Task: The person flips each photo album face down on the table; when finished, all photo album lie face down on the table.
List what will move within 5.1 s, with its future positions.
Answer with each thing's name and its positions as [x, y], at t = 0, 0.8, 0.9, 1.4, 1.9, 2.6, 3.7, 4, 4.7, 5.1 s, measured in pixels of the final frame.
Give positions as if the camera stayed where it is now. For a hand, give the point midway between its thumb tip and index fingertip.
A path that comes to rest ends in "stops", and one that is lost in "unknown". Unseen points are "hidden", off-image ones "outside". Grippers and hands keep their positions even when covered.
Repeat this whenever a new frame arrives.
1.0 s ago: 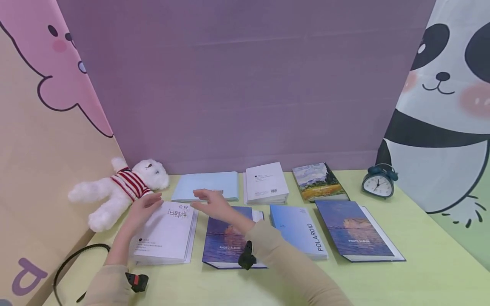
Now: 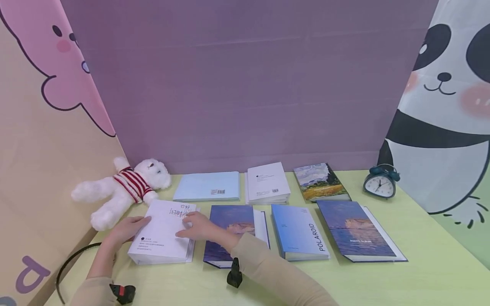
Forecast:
thick white photo album: [164, 231] [160, 224] [160, 223] [160, 221] [164, 217] [173, 216] [174, 226] [171, 229] stops
left hand: [162, 216] [160, 203] [159, 201] [161, 198] [165, 194] [176, 198] [182, 213] [181, 217] stops
right hand: [192, 225] [186, 222] [183, 221] [175, 212] [180, 202] [188, 194] [197, 211] [195, 219] stops

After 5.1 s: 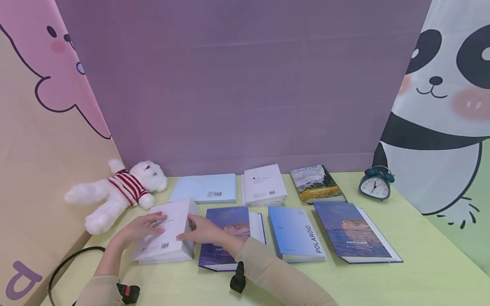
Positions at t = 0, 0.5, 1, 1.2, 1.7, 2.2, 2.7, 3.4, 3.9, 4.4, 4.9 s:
purple seascape photo album: [228, 238] [228, 238] [228, 238] [228, 238] [228, 238] [228, 238] [230, 238] [227, 228] [226, 226] [223, 223] [218, 220]
left hand: [179, 221] [178, 221] [186, 211] [196, 207] [212, 213] [217, 219] [222, 227] [222, 207] [220, 202] stops
right hand: [193, 222] [192, 223] [201, 217] [209, 211] [235, 213] [253, 222] [253, 230] [248, 223] [240, 219] [232, 214] [230, 207]

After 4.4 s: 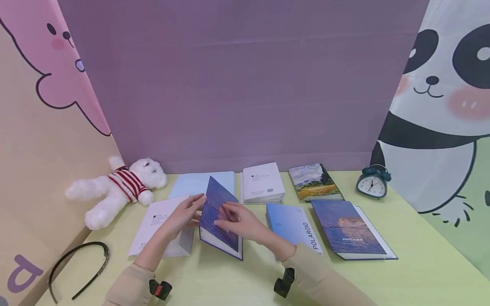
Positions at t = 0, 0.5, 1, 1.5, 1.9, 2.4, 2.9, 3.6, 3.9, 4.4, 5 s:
purple seascape photo album: [220, 218] [216, 216] [217, 215] [219, 215] [225, 216] [230, 222] [230, 229] stops
left hand: [216, 195] [215, 198] [219, 197] [221, 204] [229, 208] [231, 216] [230, 223] unknown
right hand: [230, 210] [227, 204] [232, 198] [237, 196] [240, 197] [250, 201] [255, 212] [254, 222] [255, 220] [254, 219] [256, 215]

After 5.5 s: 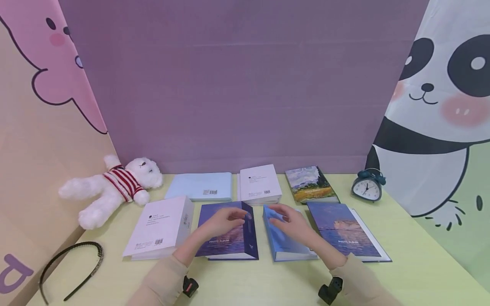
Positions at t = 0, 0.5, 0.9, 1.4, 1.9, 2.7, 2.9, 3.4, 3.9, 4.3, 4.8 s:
blue Polaroid photo album: [290, 232] [290, 232] [290, 232] [288, 228] [285, 225] [285, 223] [284, 222] [293, 222] [293, 226] [291, 230] [288, 232]
left hand: [255, 214] [275, 216] [278, 224] [279, 219] [273, 211] [276, 211] [278, 210] [286, 217] [286, 223] [281, 223] [281, 226]
right hand: [277, 210] [296, 221] [302, 224] [300, 223] [293, 218] [293, 207] [295, 206] [306, 201] [308, 206] [308, 217] [308, 222]

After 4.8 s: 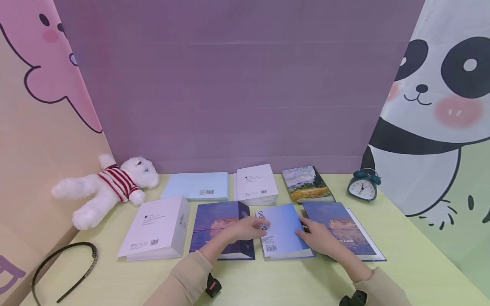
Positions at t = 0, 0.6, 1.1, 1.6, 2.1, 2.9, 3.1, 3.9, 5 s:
left hand: [277, 225] [279, 224] [278, 218] [293, 211] [322, 210] [335, 217] [332, 217] [325, 215] [324, 211]
right hand: [304, 221] [304, 219] [305, 219] [317, 209] [339, 213] [349, 222] [349, 222] [350, 217] [337, 214]

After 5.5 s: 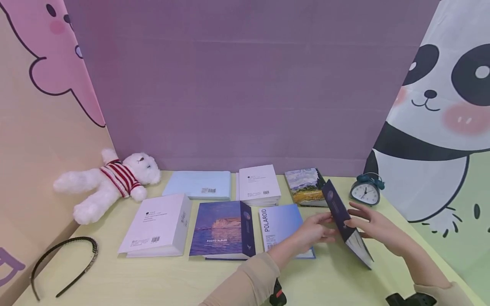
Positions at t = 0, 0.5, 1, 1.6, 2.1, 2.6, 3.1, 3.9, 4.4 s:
purple seascape photo album: [346, 224] [355, 221] [354, 228] [354, 233] [349, 235] stops
left hand: [339, 218] [346, 224] [349, 230] [354, 238] [354, 236] [351, 234] [348, 228] [272, 195] [209, 180]
right hand: [353, 209] [369, 204] [378, 210] [376, 223] [369, 227] unknown

